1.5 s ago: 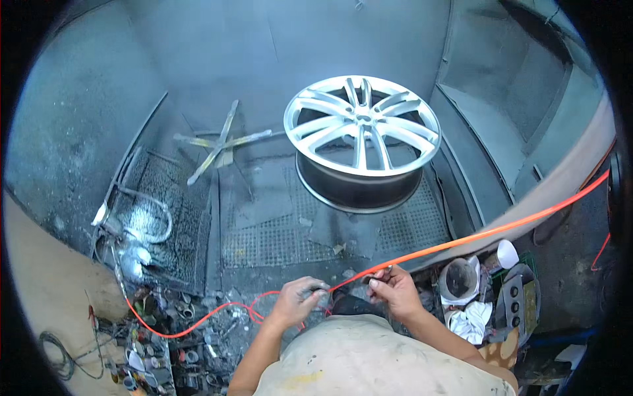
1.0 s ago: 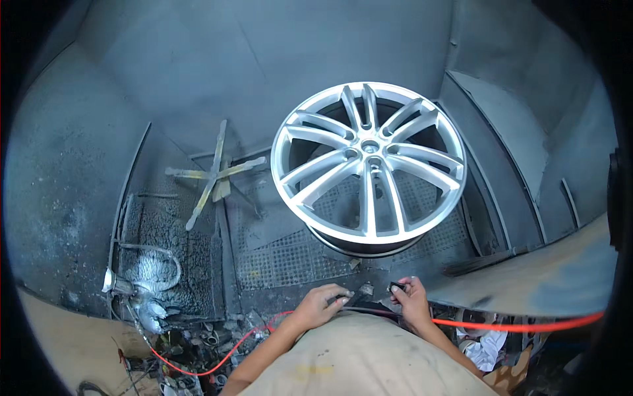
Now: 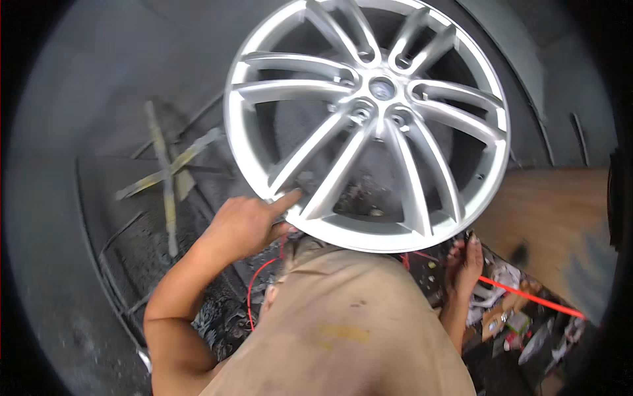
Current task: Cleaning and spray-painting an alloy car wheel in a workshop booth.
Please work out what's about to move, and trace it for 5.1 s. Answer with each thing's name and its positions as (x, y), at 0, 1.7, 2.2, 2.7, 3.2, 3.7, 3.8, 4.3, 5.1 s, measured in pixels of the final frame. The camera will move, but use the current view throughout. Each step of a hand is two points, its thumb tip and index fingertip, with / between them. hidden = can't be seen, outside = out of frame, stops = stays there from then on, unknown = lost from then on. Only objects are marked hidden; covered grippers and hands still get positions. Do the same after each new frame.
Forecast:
silver alloy wheel: (370, 114) (335, 99) (330, 92) (356, 88) (361, 84) (356, 76) (354, 76) (355, 67) (359, 70)
small dark piece of sandpaper: (467, 237) (425, 267) (423, 269) (421, 275) (409, 260) (407, 260) (402, 264) (390, 261) (403, 279)
left hand: (292, 231)/(300, 193) (256, 227)/(264, 222) (241, 239)/(250, 230) (228, 182)/(240, 156) (226, 163)/(250, 138) (232, 155)/(246, 148) (232, 151)/(246, 147) (246, 176)/(265, 161) (261, 160)/(277, 150)
right hand: (474, 237)/(468, 236) (422, 272)/(427, 271) (420, 273)/(419, 268) (420, 279)/(420, 273) (408, 262)/(408, 257) (404, 263)/(404, 260) (398, 267)/(398, 264) (385, 261)/(387, 256) (400, 274)/(398, 271)

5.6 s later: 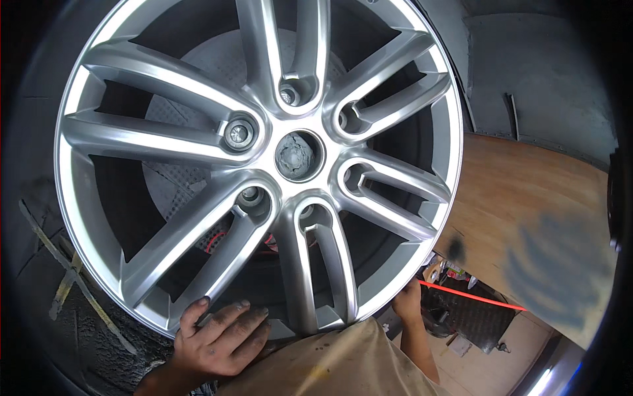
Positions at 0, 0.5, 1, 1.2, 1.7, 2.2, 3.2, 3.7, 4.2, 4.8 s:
silver alloy wheel: (272, 158) (266, 163) (264, 193) (267, 194) (258, 188) (261, 169) (272, 157) (285, 162) stops
small dark piece of sandpaper: (400, 277) (402, 287) (404, 298) (386, 314) (338, 297) (337, 295) (334, 290) (327, 287) (329, 290) (315, 296)
left hand: (258, 334)/(258, 331) (267, 341)/(260, 321) (262, 330)/(256, 309) (265, 324)/(259, 305) (273, 322)/(268, 303) (274, 319)/(269, 297) (266, 311)/(260, 293) (246, 290)/(254, 263) (304, 103)/(332, 62) (278, 188)/(305, 138)
right hand: (391, 281)/(389, 274) (387, 283)/(385, 278) (402, 304)/(401, 300) (390, 321)/(385, 312) (342, 328)/(336, 296) (343, 327)/(336, 294) (337, 323)/(328, 287) (336, 322)/(323, 286) (338, 322)/(324, 292) (326, 327)/(311, 293)

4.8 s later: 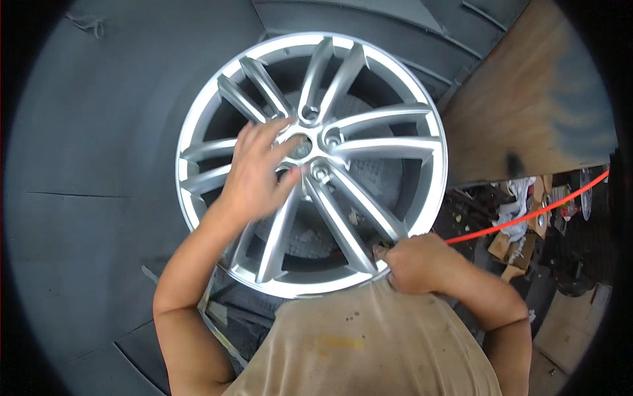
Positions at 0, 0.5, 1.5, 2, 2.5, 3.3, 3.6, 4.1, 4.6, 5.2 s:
silver alloy wheel: (312, 162) (295, 170) (303, 170) (297, 171) (298, 171) (293, 182) stops
small dark piece of sandpaper: (381, 249) (386, 242) (389, 248) (431, 239) (395, 256) (391, 252) (391, 254) (390, 250) (386, 246) (393, 252)
left hand: (298, 170)/(297, 140) (333, 278)/(326, 257) (335, 280)/(329, 264) (376, 288)/(370, 265) (363, 292)/(360, 272) (336, 275)/(329, 264) (337, 276)/(330, 266) stops
right hand: (398, 274)/(381, 250) (411, 266)/(395, 246) (406, 267)/(394, 251) (440, 248)/(435, 238) (408, 261)/(398, 249) (419, 274)/(399, 245) (416, 276)/(399, 252) (409, 271)/(392, 247) (405, 268)/(387, 245) (414, 273)/(397, 248)

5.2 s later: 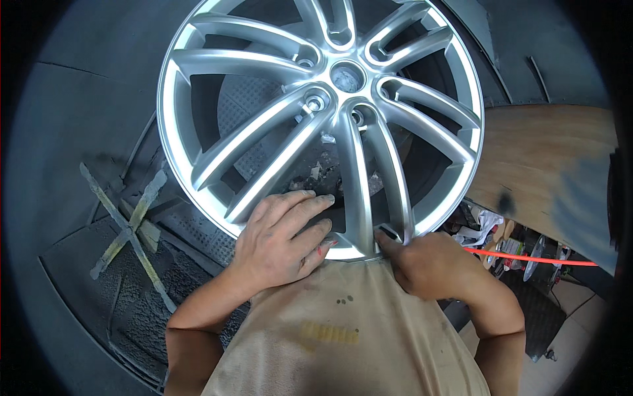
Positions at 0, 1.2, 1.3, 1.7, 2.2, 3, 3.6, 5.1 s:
small dark piece of sandpaper: (387, 233) (383, 229) (383, 222) (385, 233) (384, 232) (384, 230) (390, 232) (434, 237)
left hand: (324, 245)/(322, 227) (325, 241)/(322, 223) (327, 243)/(324, 224) (321, 240)/(319, 222) (321, 240)/(319, 222) (325, 241)/(322, 223) (327, 240)/(322, 221) (368, 253)/(378, 227)
right hand: (405, 263)/(390, 230) (410, 262)/(394, 229) (398, 255)/(382, 221) (406, 266)/(390, 234) (405, 264)/(390, 231) (404, 264)/(392, 233) (415, 268)/(396, 233) (437, 241)/(433, 232)

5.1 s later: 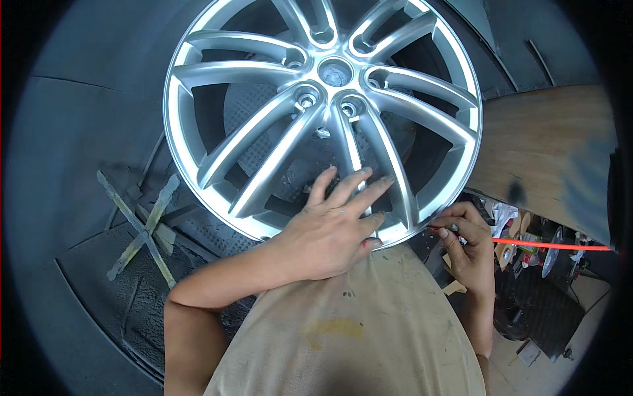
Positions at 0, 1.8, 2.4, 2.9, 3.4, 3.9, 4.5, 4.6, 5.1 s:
small dark piece of sandpaper: (435, 229) (384, 224) (385, 220) (387, 225) (386, 225) (388, 222) (389, 232) (387, 222) (394, 228)
left hand: (369, 247)/(378, 221) (337, 236)/(337, 217) (336, 233)/(336, 213) (337, 236)/(337, 216) (336, 237)/(336, 217) (339, 236)/(338, 217) (340, 240)/(340, 219) (340, 237)/(340, 216) (335, 236)/(335, 217)
right hand: (439, 232)/(434, 223) (394, 256)/(392, 237) (393, 253)/(394, 234) (396, 255)/(400, 234) (399, 255)/(399, 236) (399, 248)/(399, 227) (407, 259)/(402, 239) (402, 248)/(396, 225) (404, 251)/(404, 226)

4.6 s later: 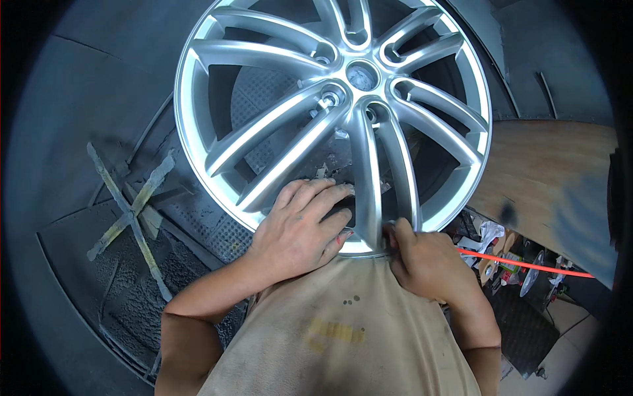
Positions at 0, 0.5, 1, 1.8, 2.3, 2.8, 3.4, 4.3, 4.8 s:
silver alloy wheel: (337, 105) (340, 102) (348, 102) (370, 87) (368, 90) (356, 94) (349, 99) (352, 101) (334, 109)
small dark piece of sandpaper: (389, 229) (395, 236) (383, 231) (410, 223) (429, 217) (438, 218) (435, 232) (403, 237) (390, 228)
left hand: (342, 238)/(344, 218) (337, 237)/(339, 218) (335, 237)/(338, 217) (311, 214)/(319, 199) (340, 248)/(352, 212) (357, 254)/(359, 211) (369, 290)/(356, 244) (357, 301)/(360, 258) (345, 261)/(354, 230)
right hand: (401, 256)/(397, 233) (403, 259)/(405, 234) (390, 261)/(392, 242) (383, 223)/(386, 214) (430, 221)/(435, 211) (443, 222)/(444, 215) (432, 241)/(444, 240) (408, 249)/(405, 233) (398, 253)/(391, 236)

